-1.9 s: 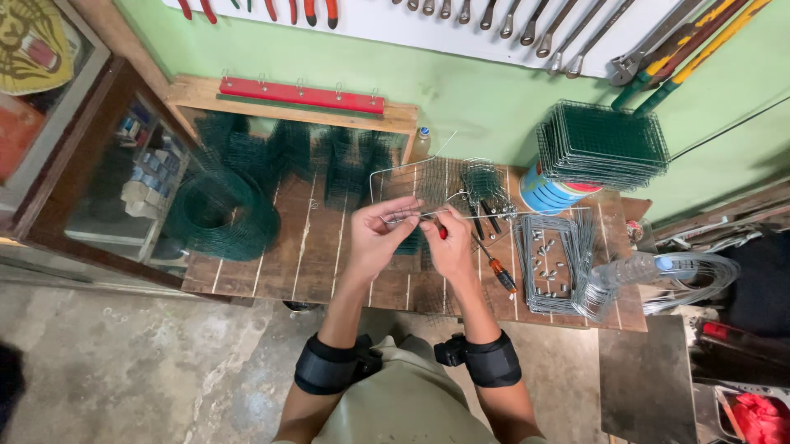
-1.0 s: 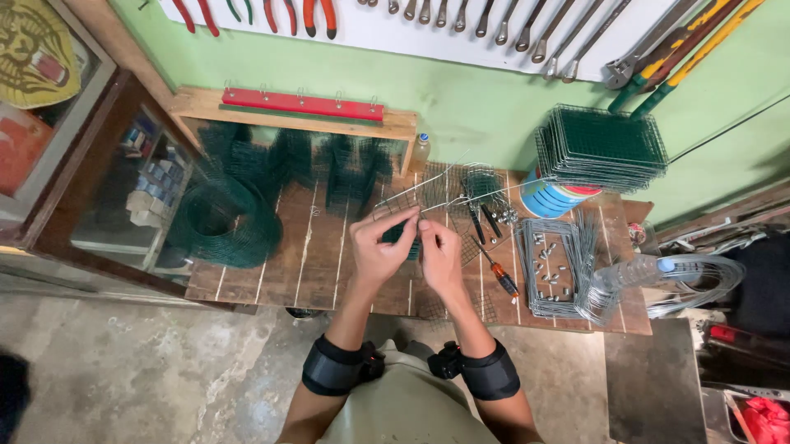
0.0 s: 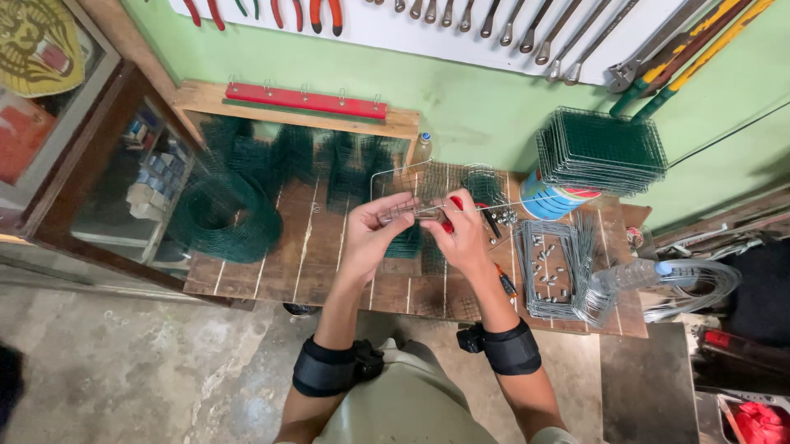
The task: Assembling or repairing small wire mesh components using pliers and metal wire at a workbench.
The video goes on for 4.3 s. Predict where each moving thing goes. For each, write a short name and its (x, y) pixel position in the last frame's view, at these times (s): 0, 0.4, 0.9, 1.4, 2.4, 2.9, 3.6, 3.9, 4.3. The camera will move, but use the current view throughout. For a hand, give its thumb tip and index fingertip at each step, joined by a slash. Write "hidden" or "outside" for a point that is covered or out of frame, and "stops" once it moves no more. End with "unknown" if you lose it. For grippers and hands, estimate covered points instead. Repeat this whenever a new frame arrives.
bent wire frame with mesh panel: (417, 189) (421, 195) (425, 200) (425, 204) (398, 190) (418, 196) (415, 222) (420, 223) (439, 224)
red-handled pliers: (447, 212) (445, 215) (445, 216) (442, 221) (433, 231) (453, 227) (453, 228) (461, 227) (476, 208)
left hand: (409, 217)/(410, 193) (408, 224)/(415, 203) (408, 221)/(415, 206) (410, 225)/(417, 210) (401, 215)/(398, 200) (399, 210)/(387, 184) (392, 204)/(387, 189) (395, 205)/(393, 195) (414, 226)/(408, 205)
right hand: (421, 225)/(434, 202) (419, 229)/(438, 209) (418, 229)/(440, 208) (417, 228)/(434, 215) (414, 226)/(418, 215) (437, 212)/(433, 217) (432, 220)/(435, 226) (439, 221)/(443, 227) (457, 194)/(471, 211)

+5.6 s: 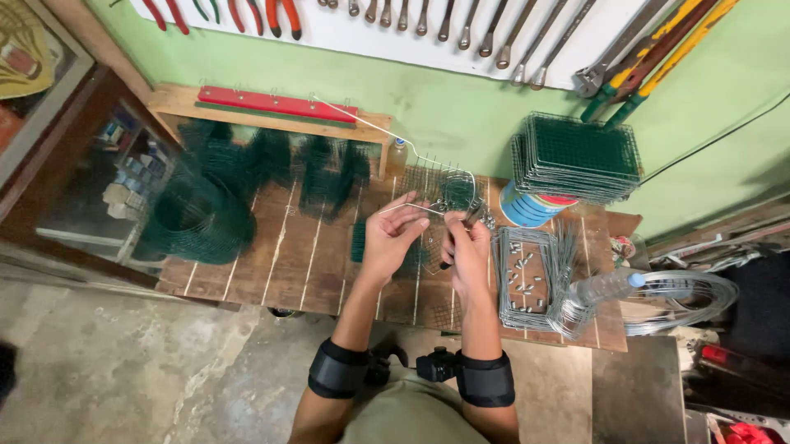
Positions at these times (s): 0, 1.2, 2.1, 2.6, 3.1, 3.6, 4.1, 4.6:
bent wire frame with mesh panel: (442, 189) (457, 190) (452, 168) (459, 167) (465, 175) (458, 200) (456, 188) (458, 199)
red-handled pliers: (463, 232) (479, 230) (489, 216) (480, 216) (480, 215) (479, 214) (478, 213) (471, 223)
left hand: (425, 223)/(416, 192) (437, 212)/(429, 199) (440, 192)/(441, 165) (453, 195)/(446, 162) (458, 199)/(451, 174) (448, 202)/(454, 203) (446, 211)/(438, 180) (449, 226)/(443, 191)
right hand: (451, 218)/(447, 219) (462, 216)/(458, 219) (472, 204)/(467, 212) (469, 205)/(460, 221) (470, 206)/(458, 216) (463, 206)/(450, 226) (458, 216)/(467, 204) (452, 227)/(461, 215)

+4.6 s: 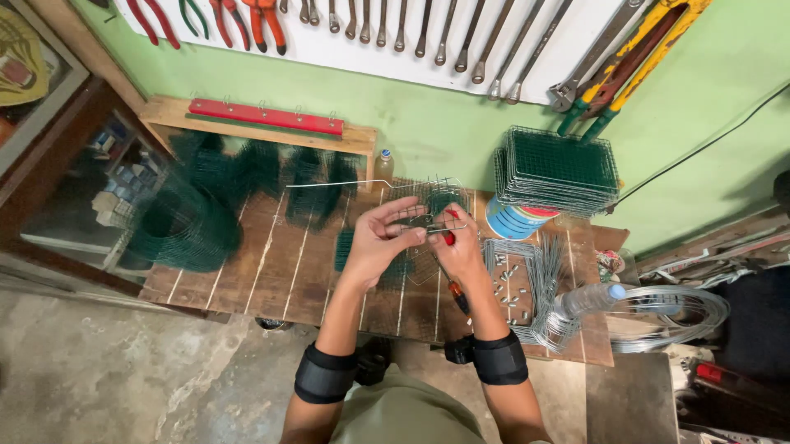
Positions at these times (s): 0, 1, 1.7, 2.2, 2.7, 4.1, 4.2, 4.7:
red-handled pliers: (447, 232) (444, 244) (458, 242) (452, 247) (453, 248) (441, 243) (442, 244) hidden
left hand: (419, 233)/(415, 199) (419, 236)/(413, 200) (425, 238)/(421, 200) (425, 238)/(418, 199) (428, 233)/(423, 200) (424, 234)/(413, 201) (422, 237)/(414, 202) (425, 240)/(420, 220)
right hand: (427, 236)/(438, 223) (427, 237)/(436, 232) (434, 238)/(442, 230) (436, 237)/(437, 232) (439, 234)/(441, 230) (436, 238)/(421, 230) (433, 241)/(425, 223) (439, 240)/(416, 239)

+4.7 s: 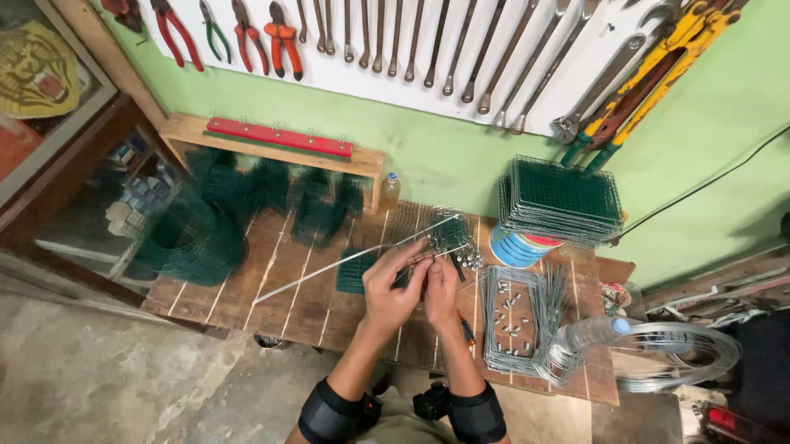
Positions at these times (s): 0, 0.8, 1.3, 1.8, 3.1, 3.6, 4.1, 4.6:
bent wire frame with mesh panel: (434, 241) (436, 228) (437, 230) (441, 234) (433, 230) (420, 231) (395, 206) (378, 216)
red-handled pliers: hidden hidden (457, 252) (462, 257) (463, 271) (455, 267) (422, 251) (402, 259)
left hand: (424, 260)/(419, 240) (422, 248)/(417, 227) (425, 254)/(417, 217) (429, 259)/(412, 213) (425, 260)/(410, 214) (409, 273)/(405, 222) (369, 241)/(375, 221) (350, 234)/(347, 211)
right hand: (437, 261)/(415, 260) (433, 251)/(425, 257) (434, 264)/(443, 241) (441, 270)/(457, 251) (446, 269)/(452, 257) (447, 246)/(449, 256) (414, 227)/(412, 235) (392, 239)/(392, 251)

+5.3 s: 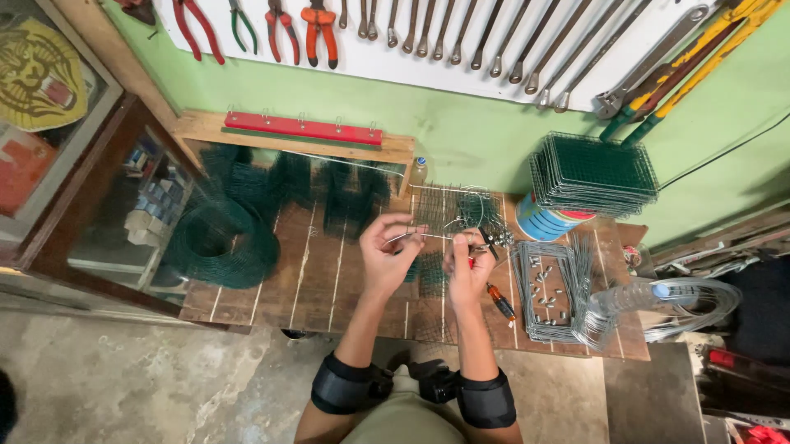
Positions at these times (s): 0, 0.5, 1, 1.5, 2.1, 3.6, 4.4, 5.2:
bent wire frame with mesh panel: (447, 213) (434, 219) (447, 215) (439, 215) (447, 208) (425, 213) (433, 211) (433, 207)
red-handled pliers: (470, 257) (460, 262) (473, 260) (465, 260) (471, 254) (448, 255) stops
left hand: (418, 235)/(411, 219) (403, 239)/(400, 225) (424, 248)/(425, 223) (416, 236)/(410, 230) (420, 232)/(411, 221) (417, 233)/(404, 216) (427, 246)/(410, 205) (423, 236)/(406, 200)
right hand: (459, 237)/(457, 247) (449, 243)/(447, 253) (462, 241)/(460, 252) (451, 242)/(447, 251) (456, 235)/(454, 243) (433, 235)/(432, 251) (445, 235)/(439, 251) (440, 234)/(434, 244)

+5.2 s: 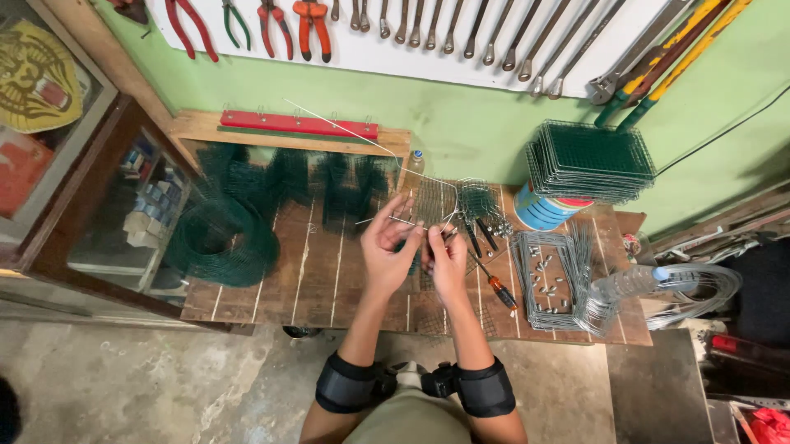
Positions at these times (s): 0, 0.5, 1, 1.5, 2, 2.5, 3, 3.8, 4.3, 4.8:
bent wire frame with mesh panel: (427, 201) (428, 207) (428, 208) (429, 206) (427, 215) (445, 232) (441, 230) (460, 195) (452, 200) (442, 199)
red-handled pliers: (443, 245) (447, 249) (459, 252) (459, 252) (460, 251) (490, 236) (486, 233) (483, 244) (474, 251) (464, 252)
left hand: (418, 230)/(400, 194) (405, 230)/(392, 199) (399, 230)/(386, 201) (395, 224)/(390, 201) (397, 211)/(386, 187) (427, 213)/(411, 181) (427, 202)/(423, 180) (441, 231)/(435, 195) (433, 234)/(432, 203) (424, 227)/(418, 202)
right hand: (435, 227)/(429, 238) (434, 234)/(431, 240) (445, 235)/(442, 239) (445, 235)/(442, 239) (440, 239)/(435, 234) (476, 219)/(469, 214) (467, 222)/(465, 236) (495, 218)/(480, 216) (487, 223)/(473, 222) (472, 227)/(459, 222)

